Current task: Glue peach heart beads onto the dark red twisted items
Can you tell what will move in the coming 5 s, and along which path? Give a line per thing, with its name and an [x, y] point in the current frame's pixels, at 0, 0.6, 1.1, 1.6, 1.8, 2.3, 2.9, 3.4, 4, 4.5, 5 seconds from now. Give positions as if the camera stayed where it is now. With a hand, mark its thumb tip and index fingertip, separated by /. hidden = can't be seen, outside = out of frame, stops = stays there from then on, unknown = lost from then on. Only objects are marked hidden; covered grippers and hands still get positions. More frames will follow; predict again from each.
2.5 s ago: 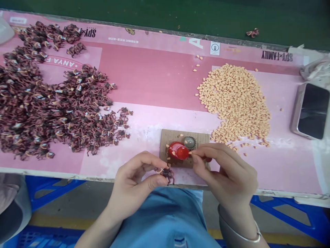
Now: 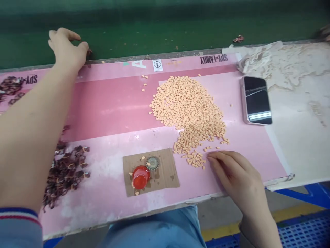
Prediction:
dark red twisted item: [89, 53] [88, 70] stops
dark red twisted item: [81, 153] [81, 153] [81, 153] [81, 153] [81, 153] [91, 170] [109, 199] [131, 216] [143, 207] [121, 185] [83, 51]
peach heart bead: hidden hidden hidden [131, 223] [142, 182] [141, 183] [147, 186] [132, 223] [137, 217] [115, 193] hidden
left hand: [91, 35]/[80, 38] outside [136, 229]/[135, 247] [123, 218]/[131, 218] [96, 172]/[99, 158] [86, 159]/[92, 161] [99, 206]/[94, 210] [109, 228]/[116, 211] [116, 229]/[131, 205] [108, 193]/[109, 192] [84, 23]/[76, 48]
right hand: [212, 158]/[208, 157] outside [142, 233]/[133, 242] [140, 210]/[133, 227] [148, 180]/[143, 189] [144, 189]/[141, 189] [153, 181]/[148, 194] [138, 210]/[130, 228] [145, 215]/[128, 222] [215, 173]/[206, 163] [207, 161]/[209, 165]

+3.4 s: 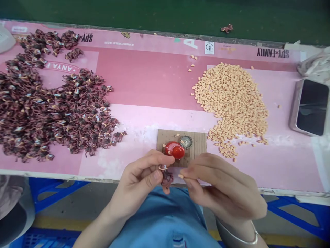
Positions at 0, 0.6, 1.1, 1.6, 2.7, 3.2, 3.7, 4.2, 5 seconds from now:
dark red twisted item: [166, 177] [173, 173] [175, 146] [136, 16] hidden hidden hidden hidden hidden
peach heart bead: [181, 176] [177, 177] [167, 148] hidden hidden hidden hidden hidden hidden
left hand: [164, 172]/[172, 161] [171, 175]/[177, 163] [161, 146]/[163, 145] outside/[134, 10] [168, 197]/[170, 201] [175, 201]/[168, 202] [170, 186]/[169, 189] [165, 184]/[169, 191] [132, 228]/[148, 234]
right hand: [186, 168]/[181, 179] [183, 178]/[172, 178] [260, 161]/[252, 149] [242, 152]/[245, 156] [170, 190]/[191, 202] [178, 195]/[195, 201] [176, 191]/[177, 217] [179, 185]/[173, 192] [198, 229]/[189, 242]

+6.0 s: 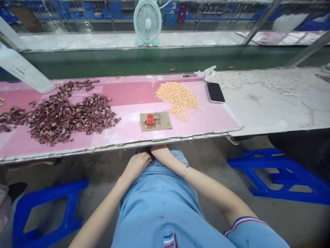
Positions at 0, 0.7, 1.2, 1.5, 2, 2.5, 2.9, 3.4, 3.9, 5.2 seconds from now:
dark red twisted item: [117, 121] [117, 121] [113, 120] [111, 120] [121, 117] [133, 114] [129, 112] [125, 110] [121, 107] [133, 109]
peach heart bead: hidden hidden hidden hidden hidden hidden hidden [151, 120] [152, 115] [142, 124]
left hand: [154, 163]/[153, 155] [148, 90]/[152, 90] [116, 119]/[119, 123] [117, 121]/[116, 119] [126, 124]/[133, 122] [135, 128]/[142, 122] [147, 123]/[149, 125] [147, 121]/[150, 122] [120, 124]/[122, 114] [136, 119]/[134, 115]
right hand: [144, 153]/[145, 146] [190, 105]/[188, 102] [199, 116]/[200, 118] [193, 121]/[196, 122] [187, 120]/[185, 120] [185, 114]/[184, 116] [151, 118]/[154, 121] [153, 118]/[150, 119] [154, 115]/[151, 116] [144, 125]/[139, 123]

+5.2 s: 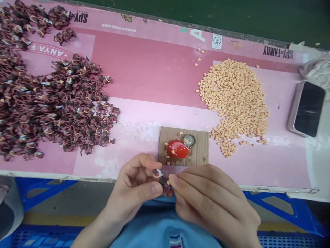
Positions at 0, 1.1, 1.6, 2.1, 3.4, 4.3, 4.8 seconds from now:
dark red twisted item: [163, 181] outside stops
dark red twisted item: hidden hidden hidden [123, 127] [163, 162] [160, 169] [172, 167]
peach heart bead: hidden hidden hidden hidden [189, 152] [180, 174] [173, 175]
left hand: [162, 184]/[157, 167] [119, 23]/[112, 40] [103, 76]/[100, 78] [111, 142]/[110, 134] [149, 166]/[170, 164] [161, 175]/[164, 166] [166, 174]/[163, 165]
right hand: [172, 182]/[163, 180] [259, 164]/[258, 158] [252, 161]/[249, 159] [238, 150]/[232, 151] [196, 153]/[192, 159] [189, 162]/[182, 175] [182, 177]/[172, 177]

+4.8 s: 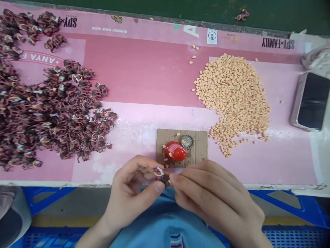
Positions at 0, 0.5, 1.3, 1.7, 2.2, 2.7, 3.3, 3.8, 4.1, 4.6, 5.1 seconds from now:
dark red twisted item: [163, 177] [159, 85] outside stops
peach heart bead: hidden hidden hidden hidden hidden hidden [175, 184] [176, 182] [184, 151] [182, 151] hidden
left hand: [163, 180]/[159, 171] [150, 91]/[150, 88] [102, 89]/[101, 86] [118, 93]/[99, 91] [96, 94]/[93, 90] [173, 182]/[177, 193] [169, 176]/[173, 187] [167, 173]/[173, 184] [152, 169]/[165, 158] [151, 174]/[162, 164] [145, 171]/[149, 159]
right hand: [179, 182]/[169, 182] [231, 166]/[247, 143] [260, 159]/[262, 152] [241, 152]/[239, 149] [240, 145]/[235, 148] [184, 187]/[185, 204] [185, 183]/[178, 185] [180, 173]/[180, 182] [188, 148]/[186, 157] [189, 149]/[182, 156] [241, 148]/[238, 152]

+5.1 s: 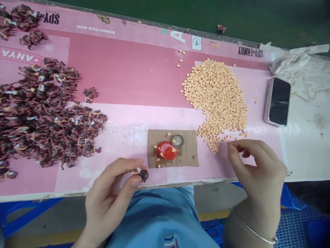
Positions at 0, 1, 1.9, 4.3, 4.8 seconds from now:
left hand: [138, 172]/[142, 159] [173, 185]/[178, 191] [162, 183]/[166, 181] unknown
right hand: [227, 144]/[225, 149] [181, 188]/[176, 188] [175, 175]/[175, 184] unknown

